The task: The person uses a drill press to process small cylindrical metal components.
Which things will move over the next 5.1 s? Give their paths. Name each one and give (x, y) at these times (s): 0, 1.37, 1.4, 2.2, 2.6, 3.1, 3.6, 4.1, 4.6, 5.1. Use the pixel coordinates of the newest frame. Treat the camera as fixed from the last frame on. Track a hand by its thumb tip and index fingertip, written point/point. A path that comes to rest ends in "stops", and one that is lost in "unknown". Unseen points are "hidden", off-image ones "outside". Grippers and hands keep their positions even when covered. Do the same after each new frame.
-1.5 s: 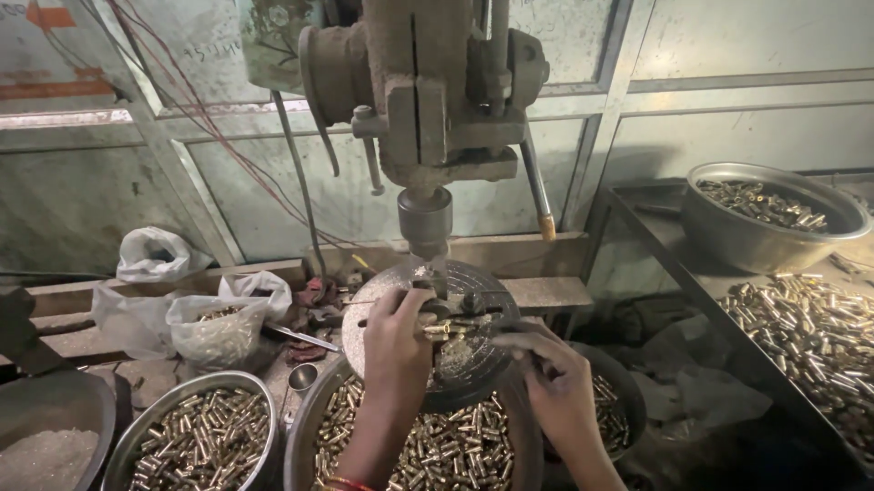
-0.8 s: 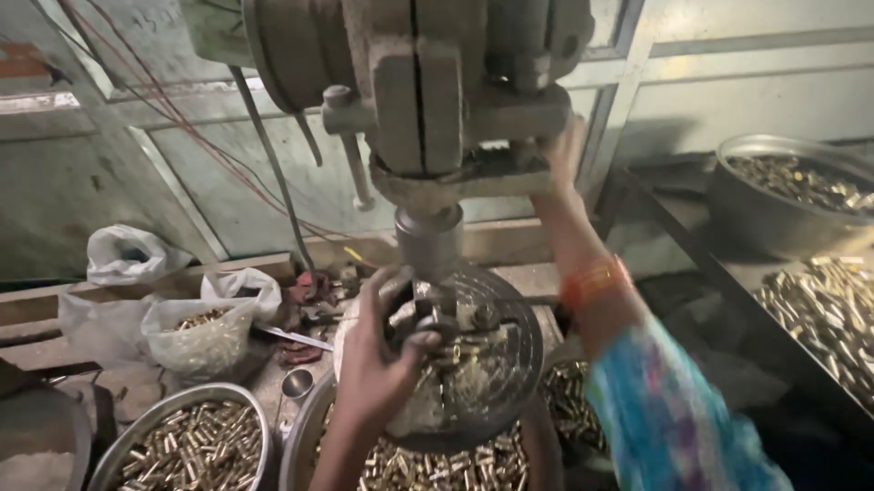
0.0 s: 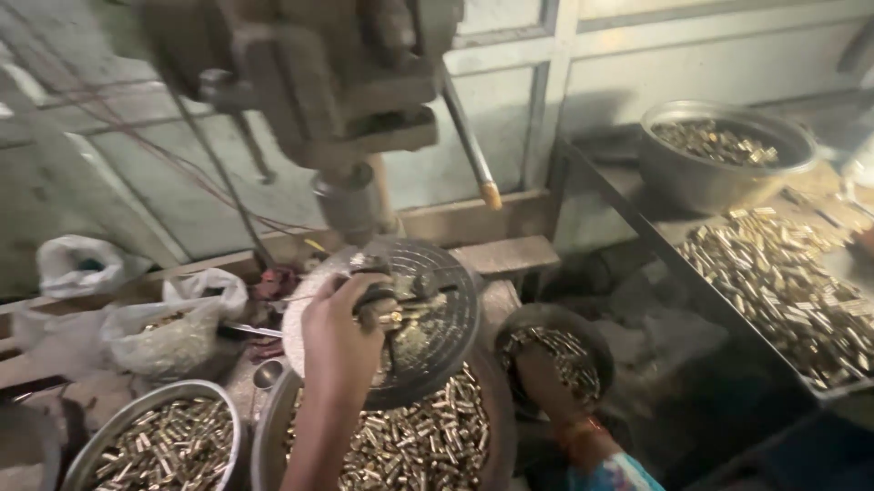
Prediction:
round metal holder tool: (373, 303) (359, 305) (360, 303) (353, 295) (378, 296) (362, 331) (406, 349) (366, 312) (355, 296) (342, 286)
drill press feed lever with orange tip: (468, 139) (468, 139) (468, 139) (468, 139) (468, 139) (468, 139) (468, 139) (468, 139) (467, 112) (456, 114)
left hand: (370, 312)/(381, 280) (352, 313)/(366, 283) (351, 311)/(361, 276) (366, 309)/(329, 246) (381, 301)/(385, 271) (371, 334)/(369, 304) (408, 356)/(422, 325) (360, 316)/(366, 289) (372, 302)/(334, 242) (364, 296)/(337, 245)
right hand: (519, 363)/(517, 355) (456, 330)/(440, 314) (461, 326)/(447, 310) (457, 112)/(461, 92) (529, 336)/(531, 329) (532, 355)/(526, 341) (459, 318)/(451, 310) (448, 325)/(439, 303) (461, 135)/(474, 83) (451, 145)/(458, 118)

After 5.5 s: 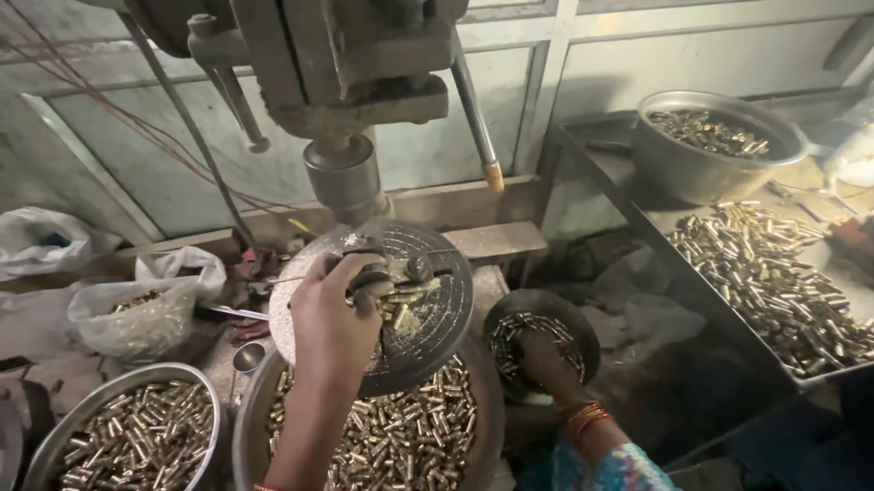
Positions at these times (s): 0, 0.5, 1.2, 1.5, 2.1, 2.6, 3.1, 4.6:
round metal holder tool: (367, 284) (316, 325) (390, 331) (349, 299) (356, 275) (349, 282) (361, 291) (394, 321)
left hand: (371, 287)/(378, 257) (338, 331)/(339, 304) (387, 330)/(413, 323) (359, 305)/(356, 275) (369, 282)/(326, 214) (372, 292)/(322, 233) (368, 296)/(371, 265) (392, 329)/(392, 310)
right hand: (522, 349)/(515, 340) (516, 306)/(513, 297) (449, 335)/(425, 297) (454, 332)/(433, 307) (449, 143)/(473, 80) (465, 101)/(465, 75) (508, 352)/(506, 345) (433, 312)/(428, 297)

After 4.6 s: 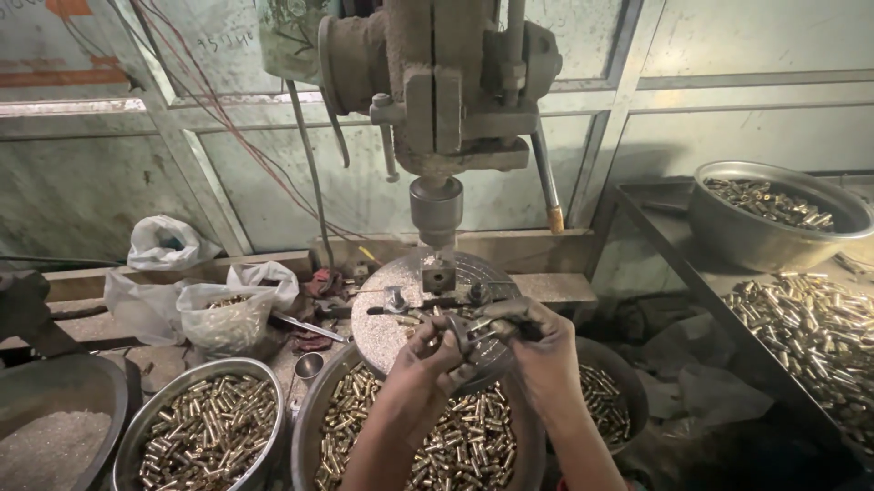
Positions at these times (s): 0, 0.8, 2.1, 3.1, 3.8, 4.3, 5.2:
round metal holder tool: (456, 333) (427, 289) (430, 303) (452, 340) (447, 347) (418, 300) (437, 290)
drill press feed lever with orange tip: (545, 175) (535, 156) (546, 165) stops
small brass cylinder: hidden hidden hidden (538, 327) (474, 332) hidden hidden
left hand: (454, 339)/(455, 323) (438, 295)/(417, 249) (439, 311)/(439, 287) (457, 347)/(466, 327) (450, 353)/(463, 326) (418, 306)/(424, 284) (441, 298)/(417, 246)
right hand: (491, 328)/(488, 315) (517, 176)/(537, 141) (546, 376)/(541, 370) (551, 331)/(550, 319) (492, 337)/(489, 327) (500, 336)/(493, 310) (528, 149)/(543, 119)

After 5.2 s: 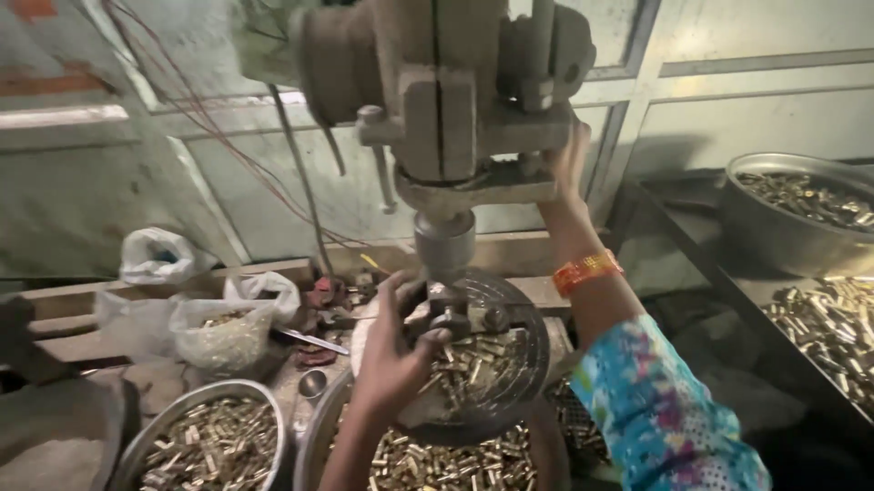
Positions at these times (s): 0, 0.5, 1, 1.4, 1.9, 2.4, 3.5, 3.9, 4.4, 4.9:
round metal holder tool: (434, 321) (438, 327) (418, 348) (472, 377) (464, 392) (436, 318) (431, 320) (427, 328) (417, 363) (447, 364)
small brass cylinder: hidden hidden hidden hidden hidden hidden hidden hidden (528, 352) (478, 356)
left hand: (439, 330)/(409, 269) (443, 329)/(449, 302) (431, 357)/(425, 323) (474, 379)/(492, 356) (466, 393)/(476, 364) (421, 329)/(433, 296) (441, 325)/(441, 295) (439, 335)/(438, 305) (413, 363)/(417, 336) (440, 365)/(458, 357)
right hand: (535, 146)/(552, 111) (563, 389)/(559, 380) (569, 367)/(570, 354) (525, 362)/(526, 346) (505, 365)/(493, 356) (541, 345)/(534, 325) (559, 383)/(548, 375) (553, 401)/(555, 398) (543, 360)/(540, 347) (500, 366)/(482, 344)

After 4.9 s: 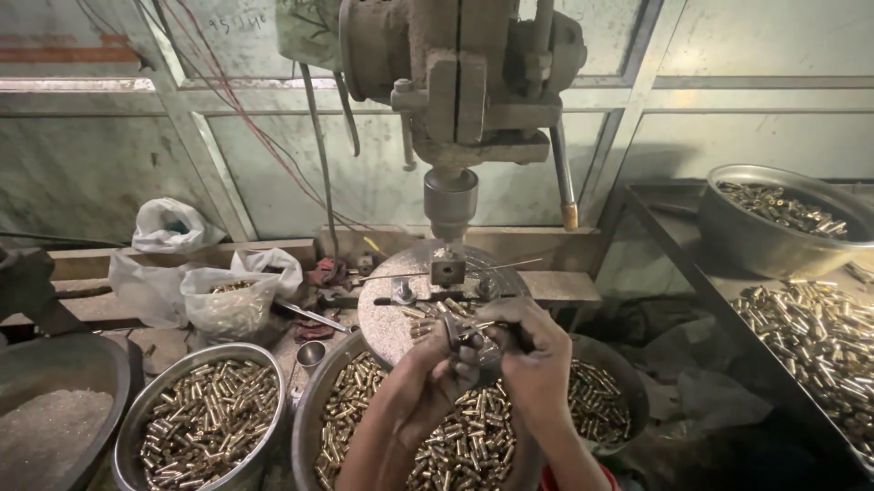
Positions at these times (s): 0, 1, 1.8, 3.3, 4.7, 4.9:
round metal holder tool: (453, 334) (437, 284) (432, 306) (438, 339) (445, 279) (444, 297)
drill press feed lever with orange tip: (563, 173) (549, 151) (563, 177) (563, 177) (560, 156) (576, 157)
left hand: (448, 334)/(463, 330) (448, 293)/(421, 238) (446, 306)/(406, 289) (438, 334)/(447, 317) (452, 285)/(426, 228) (453, 302)/(427, 246)
right hand: (500, 336)/(486, 314) (533, 162)/(557, 118) (572, 383)/(567, 373) (483, 320)/(476, 316) (548, 177)/(578, 133) (545, 159)/(550, 139)

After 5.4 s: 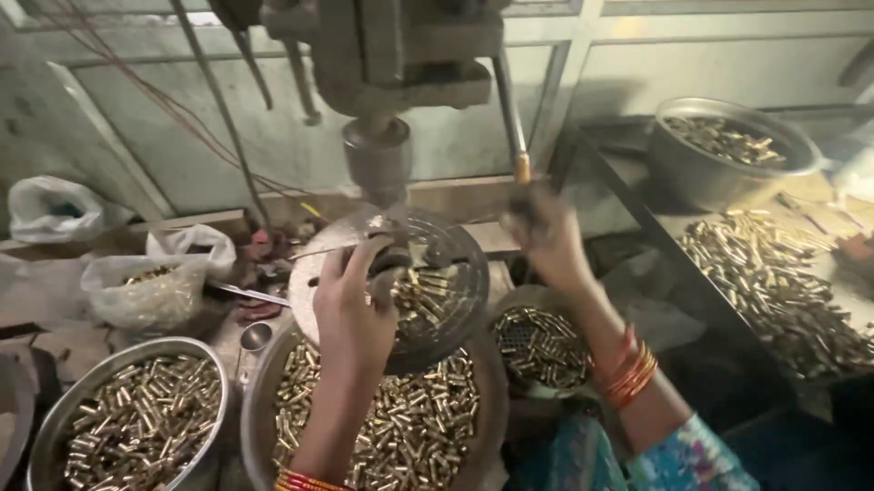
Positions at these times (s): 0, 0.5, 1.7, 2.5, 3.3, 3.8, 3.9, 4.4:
round metal holder tool: (386, 266) (390, 269) (387, 277) (398, 268) (400, 258) (378, 287) (360, 284) (416, 311)
small brass cylinder: hidden hidden hidden hidden hidden hidden (534, 308) (464, 295)
left hand: (387, 279)/(377, 236) (398, 279)/(398, 247) (380, 285)/(377, 249) (402, 275)/(363, 217) (403, 268)/(411, 236) (386, 295)/(384, 267) (373, 292)/(367, 265) (420, 319)/(432, 290)
right hand: (504, 225)/(509, 202) (508, 344)/(507, 338) (479, 295)/(468, 280) (499, 67)/(501, 57) (521, 322)/(517, 316) (535, 314)/(536, 302) (544, 305)/(542, 292) (479, 297)/(473, 285)

